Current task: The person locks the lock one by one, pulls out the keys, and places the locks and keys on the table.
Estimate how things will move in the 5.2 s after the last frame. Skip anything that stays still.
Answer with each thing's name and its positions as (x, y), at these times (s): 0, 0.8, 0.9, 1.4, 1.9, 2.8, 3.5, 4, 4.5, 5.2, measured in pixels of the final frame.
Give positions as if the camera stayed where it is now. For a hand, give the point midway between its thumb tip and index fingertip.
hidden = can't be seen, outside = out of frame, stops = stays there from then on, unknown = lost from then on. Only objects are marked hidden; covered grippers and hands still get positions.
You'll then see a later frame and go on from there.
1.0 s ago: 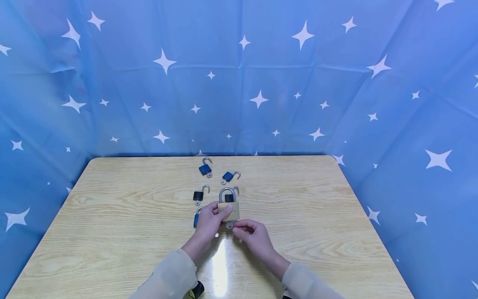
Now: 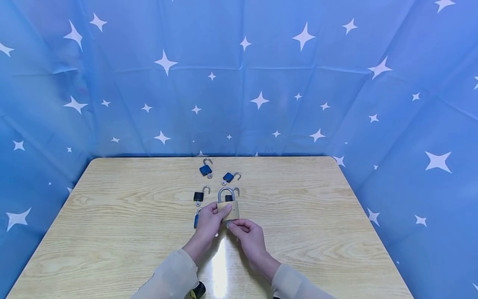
large brass padlock: (228, 208) (227, 208) (227, 208) (227, 206) (227, 206) (217, 197) (218, 209) (221, 217) stops
left hand: (236, 206) (235, 205) (234, 205) (235, 204) (234, 202) (225, 195) (222, 211) (226, 218) (222, 218) (221, 219)
right hand: (236, 224) (235, 224) (235, 224) (236, 224) (235, 223) (234, 227) (240, 228) (243, 227) (244, 226) (240, 233)

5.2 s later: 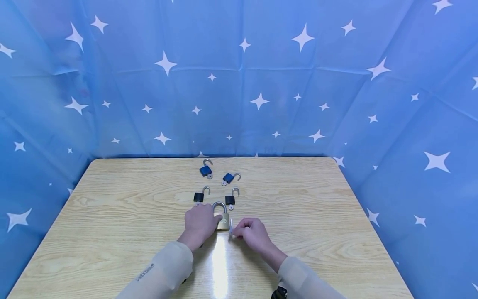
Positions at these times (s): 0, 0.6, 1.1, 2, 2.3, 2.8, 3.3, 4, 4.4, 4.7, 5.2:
silver key of the brass padlock: (231, 232) (221, 242) stops
left hand: (221, 219) (213, 202) (199, 199) (200, 202) (199, 199) (202, 195) (203, 196) (204, 199) (203, 199) (202, 199) (205, 193)
right hand: (240, 234) (230, 245) (231, 245) (237, 244) (238, 238) (248, 204) (249, 195) stops

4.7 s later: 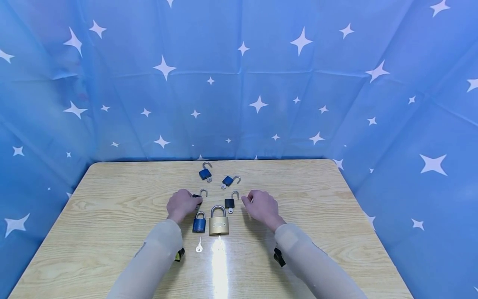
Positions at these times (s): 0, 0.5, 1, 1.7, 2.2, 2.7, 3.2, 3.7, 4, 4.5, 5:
small black padlock: (197, 197) (199, 192) (210, 197) (228, 203) (230, 207) (232, 210) stops
small silver key: hidden (199, 202) hidden hidden (231, 216) (233, 219) stops
left hand: (201, 202) (204, 197) (217, 198) (233, 205) (237, 207) (239, 209) (240, 210) (241, 212) (240, 212) (240, 213) (240, 209)
right hand: (251, 201) (252, 200) (250, 195) (242, 192) (236, 194) unknown

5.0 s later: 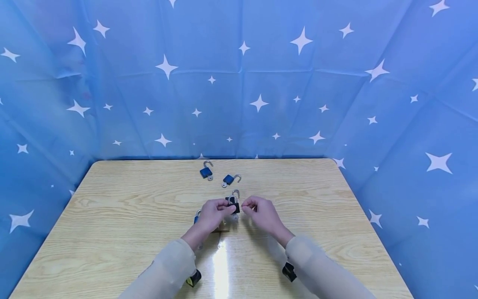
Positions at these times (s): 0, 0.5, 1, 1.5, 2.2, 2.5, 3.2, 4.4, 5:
small black padlock: (235, 208) (233, 206) (234, 206) (234, 206) (235, 206) (235, 205) (231, 200) (240, 220) (240, 224)
small silver key: (235, 218) (235, 215) (236, 215) (235, 215) (237, 216) (237, 215) (236, 223) (249, 235) (248, 237)
left hand: (240, 207) (239, 205) (239, 204) (238, 204) (239, 204) (240, 204) (237, 199) (245, 222) (245, 221)
right hand: (248, 208) (243, 217) (241, 215) (241, 216) (242, 216) (243, 216) (243, 226) (259, 238) (258, 240)

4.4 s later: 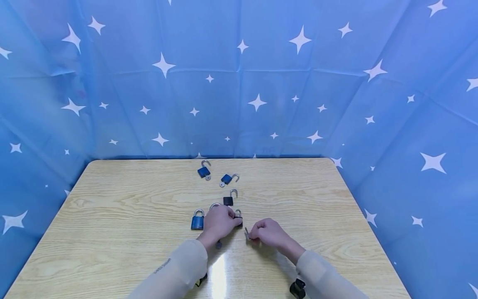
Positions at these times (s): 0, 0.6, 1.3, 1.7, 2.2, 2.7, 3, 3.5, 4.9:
small silver key: (247, 235) (246, 237) (244, 240) (241, 242) stops
left hand: (243, 222) (243, 221) (243, 223) (235, 214) (216, 212) (213, 214) (213, 214) (214, 212) (232, 203)
right hand: (257, 238) (256, 240) (254, 242) (251, 244) (250, 244) (250, 244) (250, 244) (251, 243) (259, 226)

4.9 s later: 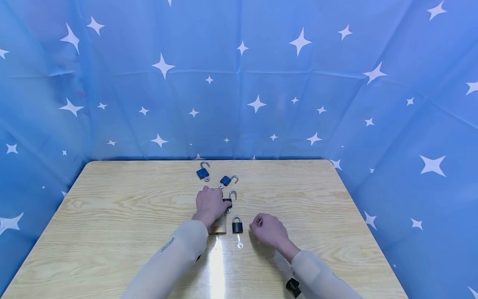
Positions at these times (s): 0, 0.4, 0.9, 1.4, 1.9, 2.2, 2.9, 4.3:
small black padlock: (228, 201) (228, 201) (228, 201) (228, 199) (235, 196) (234, 203) (236, 212) (240, 215)
small silver key: (229, 211) (228, 211) (228, 211) (228, 210) (234, 207) (234, 214) (235, 222) (239, 225)
left hand: (232, 205) (234, 205) (233, 205) (233, 205) (240, 197) (240, 203) (244, 211) (248, 216)
right hand: (258, 228) (258, 227) (257, 227) (257, 226) (260, 220) (262, 206) (250, 198) (246, 203)

